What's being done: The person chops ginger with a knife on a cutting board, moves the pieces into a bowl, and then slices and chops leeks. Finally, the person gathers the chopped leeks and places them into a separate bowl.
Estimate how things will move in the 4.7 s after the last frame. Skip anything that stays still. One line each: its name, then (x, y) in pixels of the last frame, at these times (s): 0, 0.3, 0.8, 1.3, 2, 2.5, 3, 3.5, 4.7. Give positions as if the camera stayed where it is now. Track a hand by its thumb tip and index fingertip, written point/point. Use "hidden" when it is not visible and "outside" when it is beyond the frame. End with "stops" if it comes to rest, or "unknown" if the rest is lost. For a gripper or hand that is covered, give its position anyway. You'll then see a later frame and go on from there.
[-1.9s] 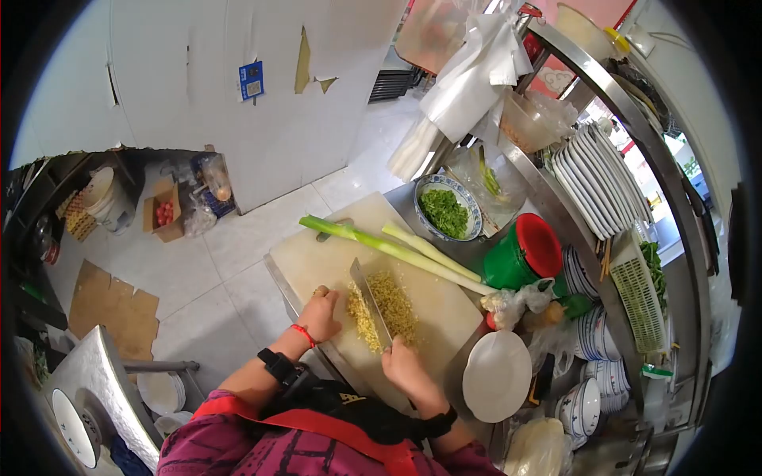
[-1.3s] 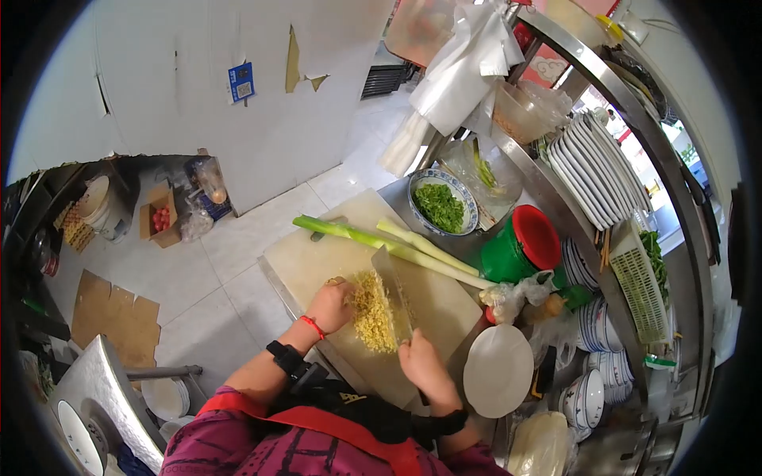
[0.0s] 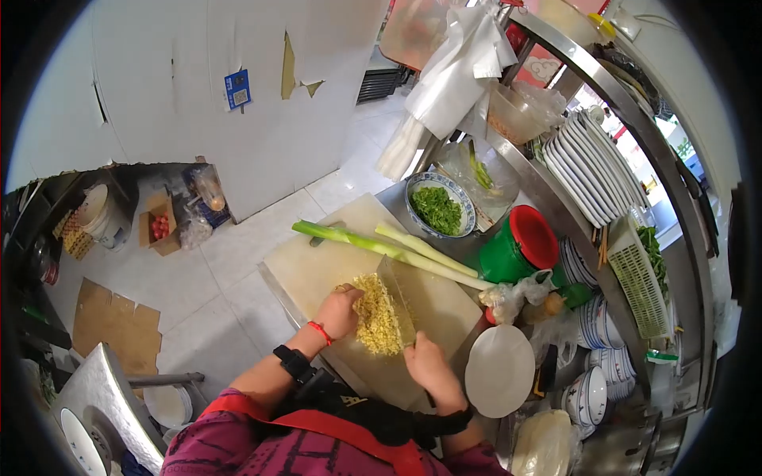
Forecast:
steel cleaver: (395, 302) (398, 303) (379, 298) (413, 308) (385, 298) (368, 300) (383, 299) (394, 296) (375, 299)
left hand: (351, 310)/(363, 293) (341, 314)/(351, 296) (332, 313)/(342, 294) (381, 343)/(389, 335) (355, 316)/(353, 309) (342, 314)/(343, 308) (344, 306)/(346, 301) (353, 314)/(355, 305) (324, 290)/(332, 280)
right hand: (409, 345)/(417, 344) (411, 347)/(419, 347) (390, 345)/(399, 345) (419, 351)/(427, 352) (401, 343)/(407, 342) (387, 343)/(394, 339) (394, 343)/(400, 343) (400, 348)/(405, 345) (392, 342)/(401, 342)

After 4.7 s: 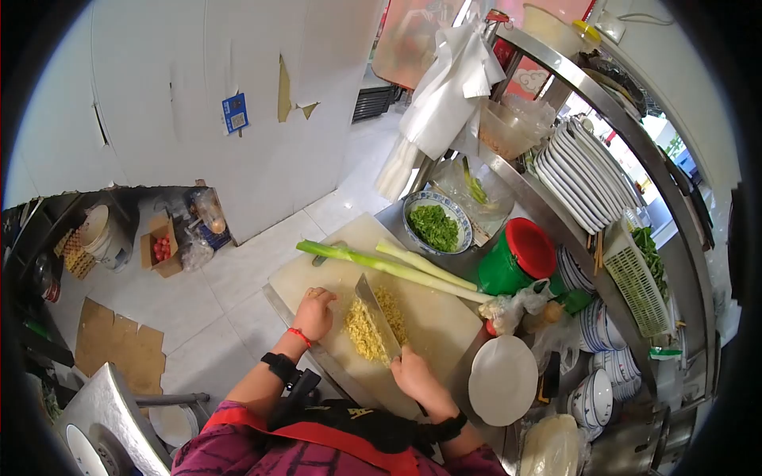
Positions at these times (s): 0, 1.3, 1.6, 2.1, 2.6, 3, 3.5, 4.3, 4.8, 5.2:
steel cleaver: (377, 318) (392, 324) (395, 317) (378, 322) (362, 325) (390, 324) (380, 319) (412, 331) (390, 327) (376, 326)
pile of chopped ginger: (373, 324) (373, 324) (373, 324) (373, 324) (373, 324) (373, 324) (373, 324) (389, 338) (381, 338) (381, 338)
left hand: (328, 310)/(335, 301) (357, 333)/(377, 319) (352, 331)/(366, 316) (345, 352)/(348, 325) (343, 354)/(344, 323) (370, 343)/(377, 320) (348, 336)/(358, 322) (377, 347)/(386, 324) (339, 336)/(347, 315) (330, 342)/(334, 322)
right hand: (396, 358)/(404, 358) (419, 361)/(426, 359) (412, 358)/(420, 360) (396, 366)/(403, 365) (382, 372)/(389, 371) (402, 367)/(408, 367) (391, 364)/(399, 361) (416, 380)/(422, 379) (407, 372)/(412, 371) (395, 371)/(400, 368)

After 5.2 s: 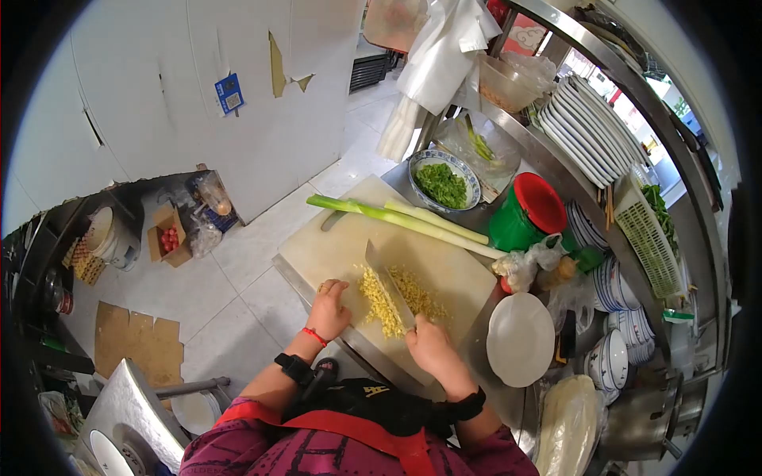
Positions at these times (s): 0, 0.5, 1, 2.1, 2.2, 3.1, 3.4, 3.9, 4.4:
steel cleaver: (389, 287) (436, 308) (432, 289) (421, 320) (412, 316) (534, 352) (520, 366) (522, 393) (494, 319)
pile of chopped ginger: (395, 299) (387, 285) (389, 281) (406, 297) (403, 293) (544, 347) (537, 334) (526, 327) (526, 327)
left hand: (344, 308)/(347, 286) (424, 338)/(432, 304) (381, 288)/(424, 290) (408, 303)/(394, 274) (407, 299)/(394, 272) (540, 347)/(552, 325) (525, 373)/(538, 369) (530, 328)/(538, 314) (408, 278)/(412, 260)
right hand: (411, 332)/(417, 329) (459, 336)/(452, 352) (454, 324)/(440, 337) (418, 353)/(414, 362) (405, 349)/(401, 358) (519, 381)/(516, 383) (511, 387)/(509, 388) (512, 430)/(506, 434) (487, 351)/(483, 352)

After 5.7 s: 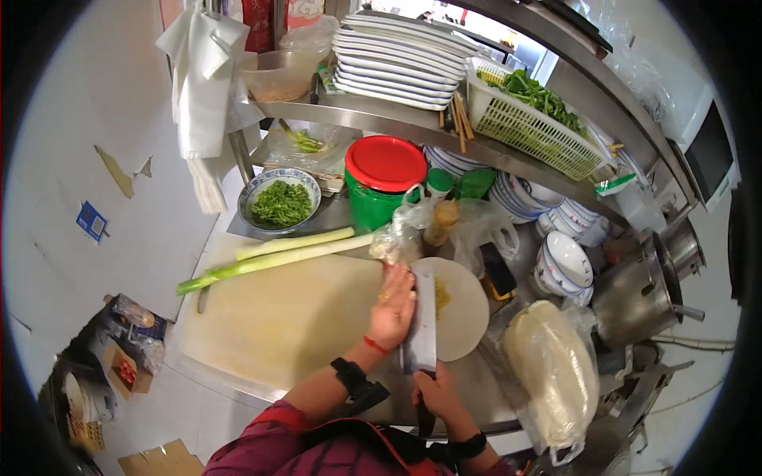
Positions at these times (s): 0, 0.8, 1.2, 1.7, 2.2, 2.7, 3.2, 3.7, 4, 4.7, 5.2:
steel cleaver: (421, 321) (466, 345) (471, 339) (521, 331) (509, 329) (404, 318) (389, 319) (400, 316) (354, 321) (359, 319) (303, 322)
short pale leek stalk: (295, 242) (295, 242) (295, 242) (295, 242) (295, 242) (295, 242) (295, 242) (295, 242) (295, 242) (285, 240) (281, 328)
left hand: (412, 296)/(412, 277) (445, 269)/(441, 259) (464, 296)/(462, 280) (444, 313)/(450, 298) (268, 301)/(268, 286) (213, 280)/(203, 275) (203, 284)/(203, 276) (155, 371)/(148, 367) (224, 289)/(222, 273) (251, 249)/(248, 247) (253, 345)/(251, 338)
right hand: (413, 374)/(412, 372) (484, 390)/(492, 386) (491, 379)/(493, 375) (524, 385)/(517, 391) (499, 387)/(503, 380) (403, 380)/(395, 379) (392, 382)/(387, 383) (407, 369)/(407, 362) (371, 369)/(379, 372) (367, 363)/(379, 342) (327, 367)/(332, 330)

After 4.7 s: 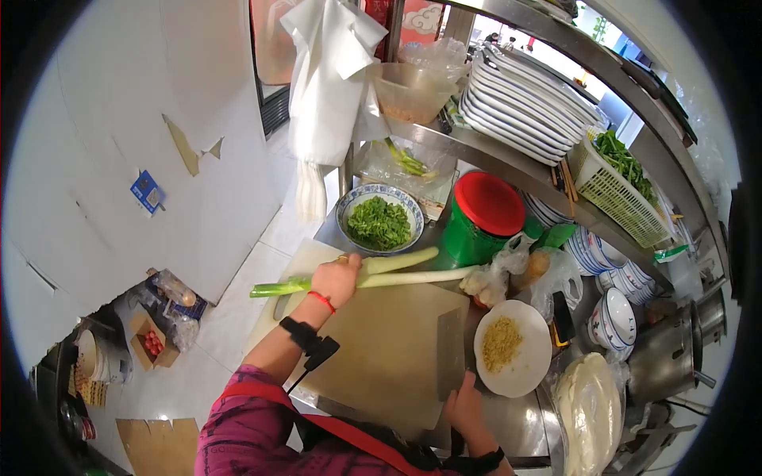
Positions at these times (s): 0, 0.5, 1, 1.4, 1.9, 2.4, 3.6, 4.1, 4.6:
steel cleaver: (451, 352) (411, 354) (380, 334) (371, 350) (342, 362) (362, 362) (349, 366) (361, 367) (437, 327)
short pale leek stalk: (387, 263) (368, 350) (364, 346) (350, 366) (351, 369) (349, 370) (351, 367) (350, 365) (359, 354)
left hand: (355, 268)/(351, 265) (342, 366)/(341, 358) (358, 364)/(366, 348) (361, 392)/(367, 381) (358, 392)/(362, 378) (358, 391)/(362, 380) (359, 394)/(363, 385) (359, 395)/(363, 385) (395, 362)/(395, 355)
right hand: (452, 394)/(466, 376) (428, 399)/(439, 365) (400, 372)/(404, 337) (411, 381)/(401, 352) (395, 373)/(372, 355) (404, 376)/(380, 357) (400, 395)/(379, 372) (404, 396)/(385, 374) (453, 375)/(462, 342)

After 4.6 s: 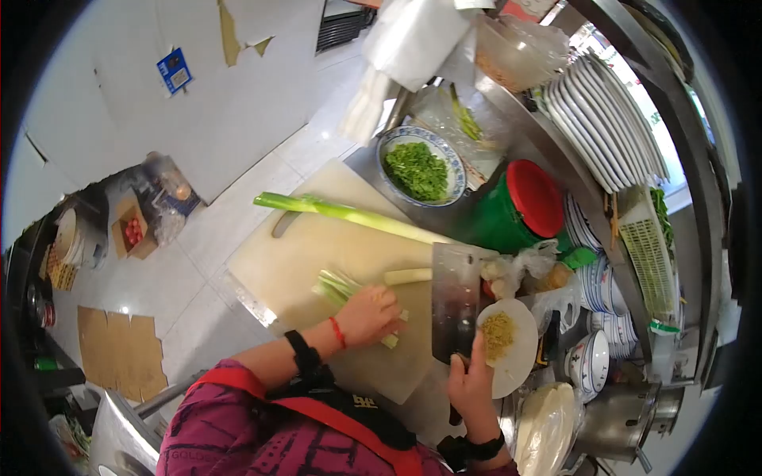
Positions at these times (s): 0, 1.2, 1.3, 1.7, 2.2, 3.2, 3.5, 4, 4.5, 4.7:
steel cleaver: (455, 303) (336, 330) (323, 316) (324, 327) (336, 307) (454, 328) (478, 317) (494, 337) (469, 346) (488, 348)
short pale leek stalk: (356, 303) (352, 305) (352, 305) (352, 305) (348, 309) (393, 310) (395, 318) (395, 318) (391, 318) (378, 302)
left hand: (393, 325)/(396, 316) (324, 347)/(335, 336) (324, 350)/(336, 340) (321, 352)/(329, 344) (334, 339)/(337, 329) (394, 340)/(402, 293) (420, 311)/(414, 267) (435, 293)/(438, 286) (418, 302)/(419, 291) (448, 328)/(447, 310)
right hand: (454, 360)/(474, 328) (382, 375)/(369, 343) (363, 358)/(353, 328) (370, 374)/(353, 338) (379, 357)/(370, 321) (451, 368)/(473, 339) (469, 365)/(494, 336) (482, 379)/(505, 353) (457, 387)/(486, 362) (472, 392)/(502, 369)

